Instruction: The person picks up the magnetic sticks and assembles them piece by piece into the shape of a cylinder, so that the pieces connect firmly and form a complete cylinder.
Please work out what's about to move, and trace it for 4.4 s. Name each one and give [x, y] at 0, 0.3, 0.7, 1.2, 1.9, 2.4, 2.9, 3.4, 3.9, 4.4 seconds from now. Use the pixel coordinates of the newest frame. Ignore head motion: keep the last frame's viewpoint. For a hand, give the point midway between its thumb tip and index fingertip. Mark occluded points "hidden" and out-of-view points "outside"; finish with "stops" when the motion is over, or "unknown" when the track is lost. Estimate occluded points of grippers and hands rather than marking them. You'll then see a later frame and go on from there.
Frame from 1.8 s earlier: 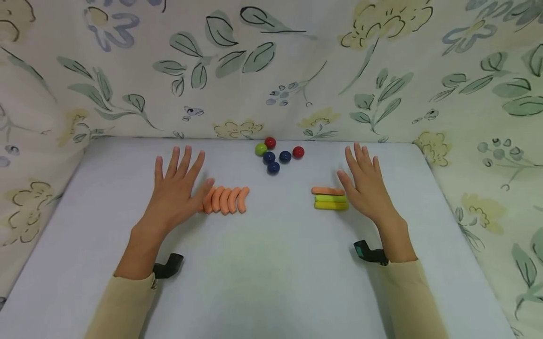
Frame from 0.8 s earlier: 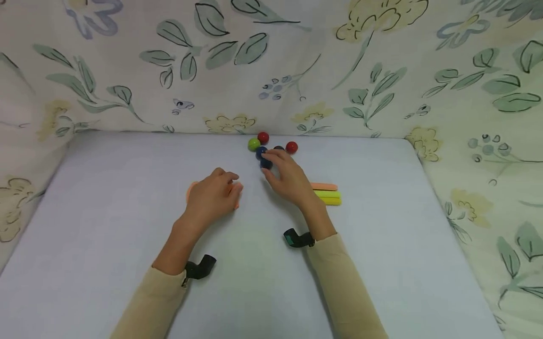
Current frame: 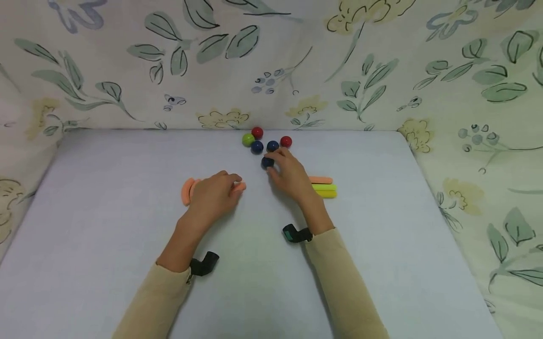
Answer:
dark blue magnetic ball: [267, 162] [267, 166] [268, 167] [268, 164] [257, 169] [255, 171] [253, 174] stops
curved orange magnetic stick: [237, 191] [238, 190] [239, 188] [238, 178] [239, 177] [241, 182] [242, 191] stops
left hand: [240, 186] [241, 191] [242, 187] [243, 177] [244, 175] [246, 177] [246, 185] stops
right hand: [266, 163] [264, 166] [264, 167] [266, 164] [255, 170] [253, 172] [251, 176] [250, 177] [266, 151] [265, 148]

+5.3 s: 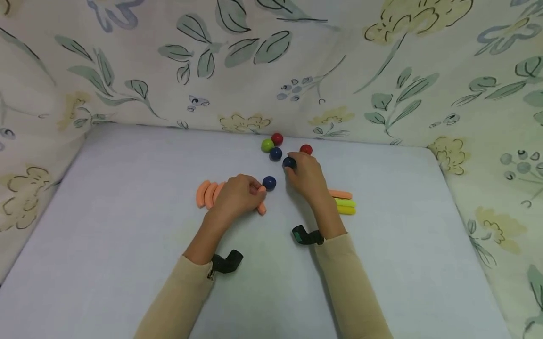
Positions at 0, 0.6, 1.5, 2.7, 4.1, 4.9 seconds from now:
dark blue magnetic ball: [269, 183] [269, 183] [269, 183] [266, 182] [261, 190] [260, 194]
dark blue magnetic ball: [288, 164] [283, 178] [273, 213] [284, 212] [289, 211] [293, 211]
curved orange magnetic stick: [260, 201] [261, 201] [262, 201] [267, 202] [269, 209] [272, 213]
left hand: [262, 191] [263, 193] [262, 191] [260, 184] [197, 182] [197, 189]
right hand: [286, 161] [280, 180] [270, 215] [277, 214] [285, 215] [289, 213]

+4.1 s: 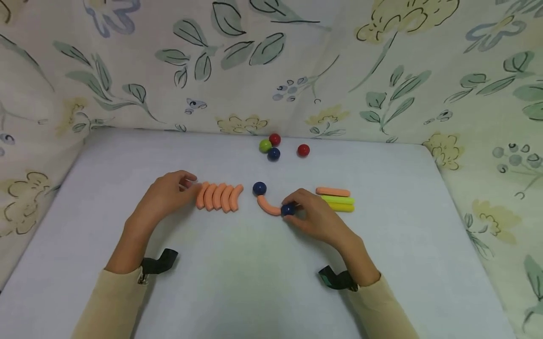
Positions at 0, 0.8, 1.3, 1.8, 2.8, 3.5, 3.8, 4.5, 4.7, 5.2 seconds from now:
dark blue magnetic ball: [260, 189] [259, 194] [256, 201] [256, 208] stops
curved orange magnetic stick: [268, 208] [271, 212] [272, 216] stops
curved orange magnetic stick: [200, 195] [199, 193] [193, 188] [218, 178] [258, 185] stops
left hand: [197, 183] [196, 190] [196, 183] [224, 172] [265, 180] [263, 184] stops
right hand: [284, 214] [287, 212] [287, 214] [287, 212] [286, 210] [288, 208] [288, 207] [294, 189] [294, 181] [286, 165]

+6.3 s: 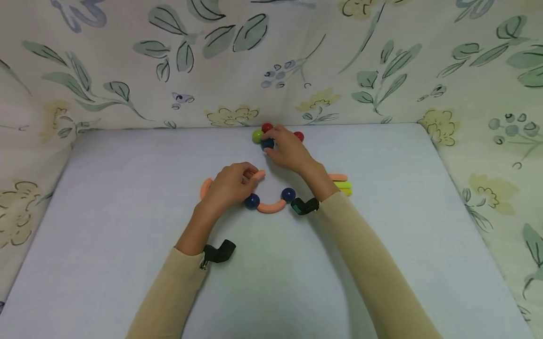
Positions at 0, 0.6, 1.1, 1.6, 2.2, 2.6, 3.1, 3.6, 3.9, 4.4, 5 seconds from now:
dark blue magnetic ball: [252, 202] [252, 202] [252, 202] [252, 202] [252, 202] [252, 202] [257, 205] [267, 211] [270, 210] [271, 211] [279, 211]
dark blue magnetic ball: [288, 195] [288, 195] [288, 195] [288, 195] [288, 195] [288, 195] [291, 192] [291, 185] [291, 183] stops
dark blue magnetic ball: [267, 144] [271, 151] [274, 168] [270, 170] [270, 172] [270, 173] [270, 173] [266, 177] [265, 176] [264, 177] [256, 182]
curved orange magnetic stick: [272, 208] [272, 208] [272, 208] [272, 208] [272, 208] [272, 208] [277, 208] [285, 205] [288, 204] [289, 203] [293, 200]
curved orange magnetic stick: [255, 179] [254, 179] [254, 180] [255, 179] [255, 180] [255, 180] [255, 181] [256, 191] [258, 193] [261, 198] [262, 205]
left hand: [260, 176] [259, 176] [258, 175] [258, 177] [259, 178] [260, 179] [260, 182] [258, 186] [257, 186] [268, 176] [262, 183]
right hand: [263, 145] [266, 152] [271, 168] [268, 171] [269, 170] [276, 193] [282, 195] [285, 186] [286, 184] [286, 183] [288, 180]

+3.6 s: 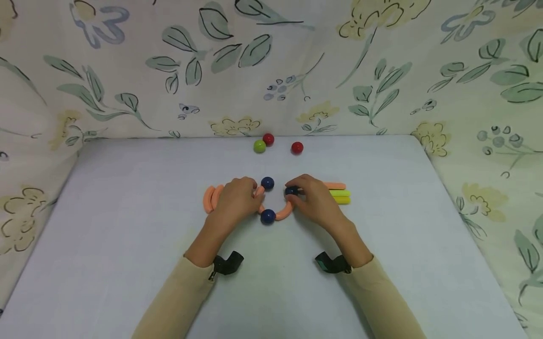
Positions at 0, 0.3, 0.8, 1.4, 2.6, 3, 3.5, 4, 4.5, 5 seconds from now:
dark blue magnetic ball: [268, 217] [271, 216] [272, 216] [280, 217] [295, 207] [298, 203] stops
dark blue magnetic ball: [292, 191] [292, 190] [292, 189] [293, 187] [282, 176] [282, 175] [278, 176] stops
dark blue magnetic ball: [267, 184] [266, 183] [266, 184] [258, 189] [260, 200] [263, 201] [264, 204] [265, 209] stops
curved orange magnetic stick: [286, 211] [288, 210] [289, 209] [293, 207] [293, 185] stops
curved orange magnetic stick: [258, 198] [260, 199] [262, 204] [263, 211] [274, 213] [279, 212] [282, 212] [284, 215] stops
left hand: [259, 193] [259, 192] [269, 183] [263, 190] [234, 174] [214, 177] [202, 191] [207, 194] [206, 199] [203, 198]
right hand: [285, 193] [286, 190] [286, 190] [289, 187] [288, 209] [295, 205] stops

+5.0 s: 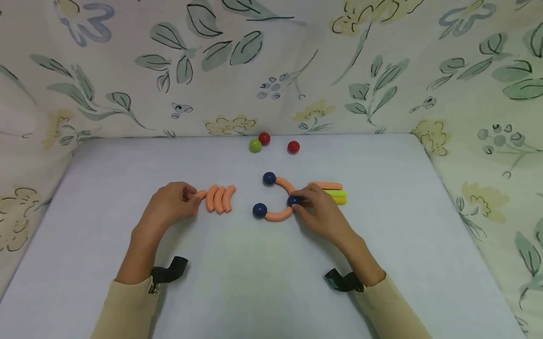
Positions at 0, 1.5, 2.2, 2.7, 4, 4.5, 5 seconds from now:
curved orange magnetic stick: [196, 198] [202, 176] [246, 174] [251, 187] [255, 190] stops
left hand: [197, 198] [206, 171] [252, 168] [255, 182] [258, 186] stops

